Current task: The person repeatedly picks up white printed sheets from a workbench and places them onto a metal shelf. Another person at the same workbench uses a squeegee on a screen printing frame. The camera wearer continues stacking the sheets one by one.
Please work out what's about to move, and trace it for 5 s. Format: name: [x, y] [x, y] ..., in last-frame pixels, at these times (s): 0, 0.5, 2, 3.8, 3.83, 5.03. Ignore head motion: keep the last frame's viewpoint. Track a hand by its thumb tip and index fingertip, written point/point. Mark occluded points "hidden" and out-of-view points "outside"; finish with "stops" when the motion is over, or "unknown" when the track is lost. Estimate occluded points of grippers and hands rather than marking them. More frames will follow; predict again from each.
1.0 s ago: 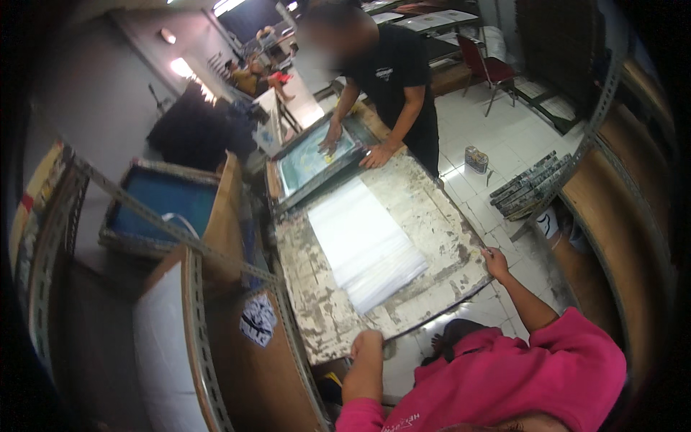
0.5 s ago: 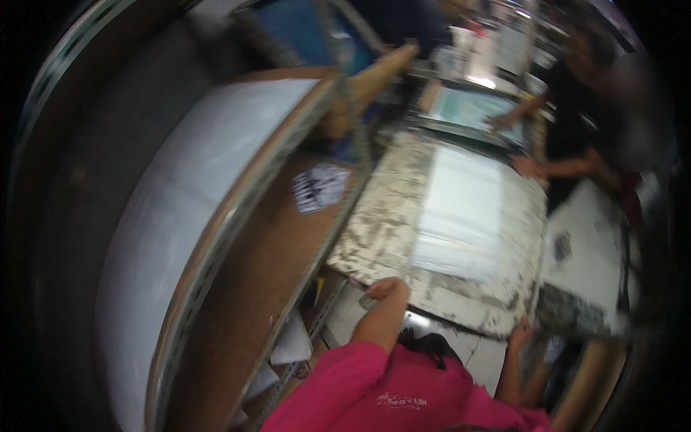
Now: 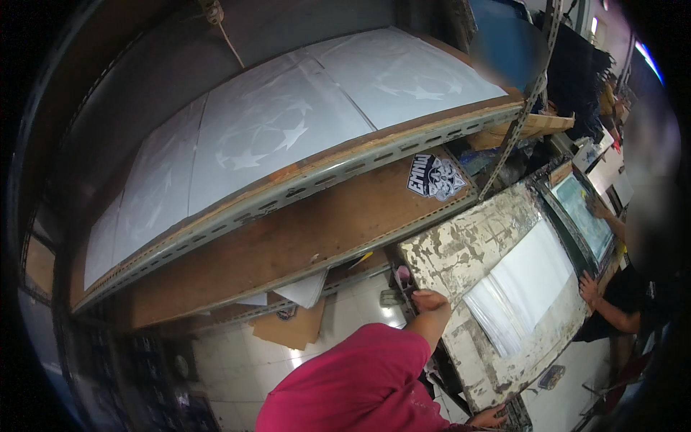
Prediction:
left hand: [412, 320]/[414, 326] [403, 320]/[405, 331] [391, 304]/[387, 309] [383, 295]/[378, 299] [382, 294]/[377, 299] [395, 311]/[401, 319]
right hand: [503, 402]/[509, 413] [496, 405]/[497, 402] [487, 406]/[491, 408] [489, 404]/[499, 411] [489, 404]/[499, 410] [495, 407]/[500, 411]

